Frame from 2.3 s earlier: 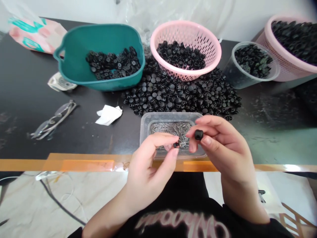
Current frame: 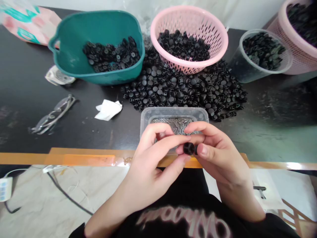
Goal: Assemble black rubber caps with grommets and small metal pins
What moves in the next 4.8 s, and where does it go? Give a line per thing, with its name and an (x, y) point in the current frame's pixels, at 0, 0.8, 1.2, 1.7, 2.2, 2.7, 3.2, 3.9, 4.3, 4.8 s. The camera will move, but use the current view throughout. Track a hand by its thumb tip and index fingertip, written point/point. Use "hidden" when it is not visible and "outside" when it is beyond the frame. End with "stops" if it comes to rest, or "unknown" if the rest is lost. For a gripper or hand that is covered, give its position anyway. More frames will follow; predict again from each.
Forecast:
black rubber cap: (191, 149) (188, 153) (179, 148) hidden hidden hidden hidden hidden hidden hidden
black rubber grommet: hidden hidden hidden hidden hidden hidden (147, 118) (162, 136) (170, 137) (173, 137)
left hand: (180, 152)/(191, 142) (185, 153)/(192, 145) (203, 162)/(189, 123) (132, 67)/(115, 36) (131, 72)/(127, 66) (126, 54)/(121, 57) (148, 126)/(157, 115) (161, 141)/(166, 133) (171, 142)/(174, 136) (171, 142)/(172, 137)
right hand: (197, 149)/(190, 132) (190, 151)/(189, 144) (182, 147)/(196, 148) (184, 92)/(176, 85) (177, 66)/(176, 62) (180, 53)/(178, 54) (180, 126)/(183, 134) (178, 129)/(179, 134) (181, 140)/(185, 146) (179, 139)/(178, 145)

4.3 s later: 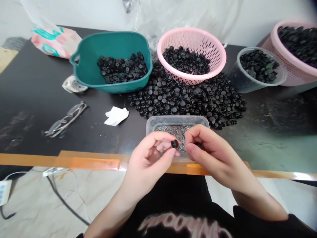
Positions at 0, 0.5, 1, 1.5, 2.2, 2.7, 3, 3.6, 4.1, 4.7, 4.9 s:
black rubber grommet: (175, 143) (177, 143) (178, 144) (186, 159) (183, 153) (180, 152) (181, 155) (182, 152) hidden hidden hidden
black rubber cap: (198, 145) (197, 144) (194, 146) (201, 145) (199, 147) (191, 146) (189, 152) (187, 149) (190, 153) (187, 153) (186, 155)
small metal spring pin: (182, 147) (182, 144) hidden hidden (185, 148) (186, 152) (186, 153) hidden hidden hidden hidden
left hand: (176, 148)/(179, 142) (175, 148)/(177, 143) (175, 149)/(177, 143) (187, 161)/(185, 162) (185, 157)/(184, 154) (180, 156)/(184, 150) (184, 158)/(184, 153) (187, 155)/(185, 151) (183, 154)/(191, 145) (179, 153)/(188, 149) (179, 157)/(186, 150)
right hand: (186, 146)/(189, 152) (183, 145)/(182, 151) (182, 144)/(184, 151) (183, 150)/(195, 159) (185, 150)/(194, 159) (195, 152)/(190, 144) (193, 153)/(189, 145) (187, 148)/(184, 144) (194, 159)/(187, 135) (192, 159)/(184, 139) (188, 163)/(180, 141)

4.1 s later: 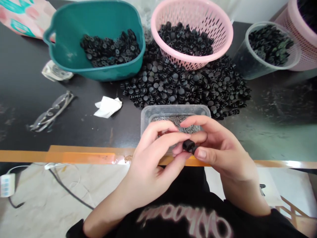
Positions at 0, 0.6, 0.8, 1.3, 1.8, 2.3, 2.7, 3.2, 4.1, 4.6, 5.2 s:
black rubber cap: (189, 146) (186, 147) (185, 148) (184, 149) (174, 143) hidden hidden hidden hidden hidden hidden
black rubber cap with grommet: hidden hidden hidden hidden hidden hidden hidden hidden (187, 124) (193, 148) (192, 154)
left hand: (181, 147)/(190, 137) (177, 146)/(186, 141) (176, 150)/(184, 142) (176, 148)/(186, 146) (191, 148)/(200, 141) (154, 109)/(146, 77) (109, 53)/(106, 49) (122, 53)/(119, 55) (181, 132)/(186, 123) (185, 147)/(197, 143) (191, 150)/(196, 150)
right hand: (194, 153)/(186, 126) (192, 153)/(182, 130) (187, 157)/(177, 133) (181, 153)/(179, 136) (174, 149)/(166, 138) (177, 95)/(170, 82) (195, 31)/(182, 21) (178, 58)/(181, 59) (190, 125)/(186, 144) (194, 141)/(189, 157) (194, 141)/(194, 159)

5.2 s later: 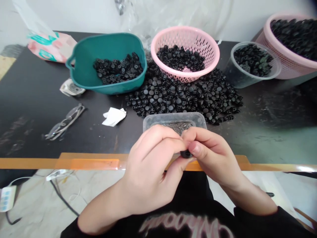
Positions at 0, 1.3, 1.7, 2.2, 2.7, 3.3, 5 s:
black rubber cap with grommet: (186, 153) (185, 144) (185, 150) (183, 148) (183, 148) (179, 156) hidden
left hand: (185, 151)/(189, 150) (187, 149)/(176, 151) (186, 154)/(179, 163) (185, 157)/(182, 157) (180, 151)/(178, 150) (179, 154)/(182, 152) (127, 79)/(127, 80)

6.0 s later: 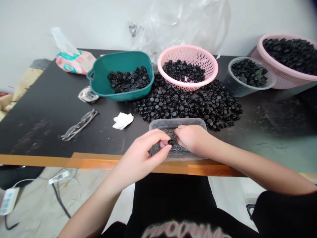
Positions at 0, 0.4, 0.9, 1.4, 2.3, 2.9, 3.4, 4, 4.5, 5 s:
black rubber grommet: (171, 143) (175, 145) (178, 144) (185, 146) (174, 146) (177, 140) (180, 144) (181, 147) (182, 147) hidden
black rubber cap: hidden (188, 140) (197, 146) (194, 146) (189, 145) (186, 146) (190, 142) (189, 145) (187, 145) (187, 150)
small metal spring pin: hidden (176, 139) (183, 142) (191, 146) (181, 145) (181, 138) (185, 143) (186, 146) hidden hidden
left hand: (169, 146)/(169, 147) (174, 149)/(178, 149) (182, 146)/(194, 137) (185, 147)/(192, 147) (181, 148)/(181, 145) (176, 142)/(184, 136) (178, 147)/(186, 142) (179, 154)/(190, 143) (180, 151)/(189, 141) (184, 157)/(192, 141)
right hand: (179, 137)/(179, 140) (177, 140)/(180, 144) (183, 144)/(182, 146) (189, 149)/(187, 149) (183, 152)/(186, 145) (188, 152)/(189, 141) (190, 149)/(197, 144) (190, 150)/(191, 139) (187, 150)/(188, 140) (190, 149)/(193, 141)

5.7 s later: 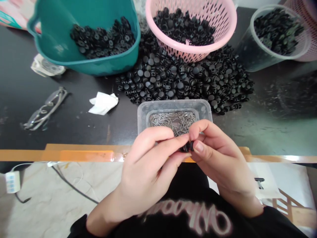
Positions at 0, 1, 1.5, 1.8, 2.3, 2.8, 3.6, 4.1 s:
black rubber cap: (188, 146) (206, 202) outside hidden hidden hidden hidden hidden
black rubber grommet: hidden hidden hidden hidden hidden hidden (163, 127) (169, 135)
right hand: (193, 144)/(199, 144) outside unknown

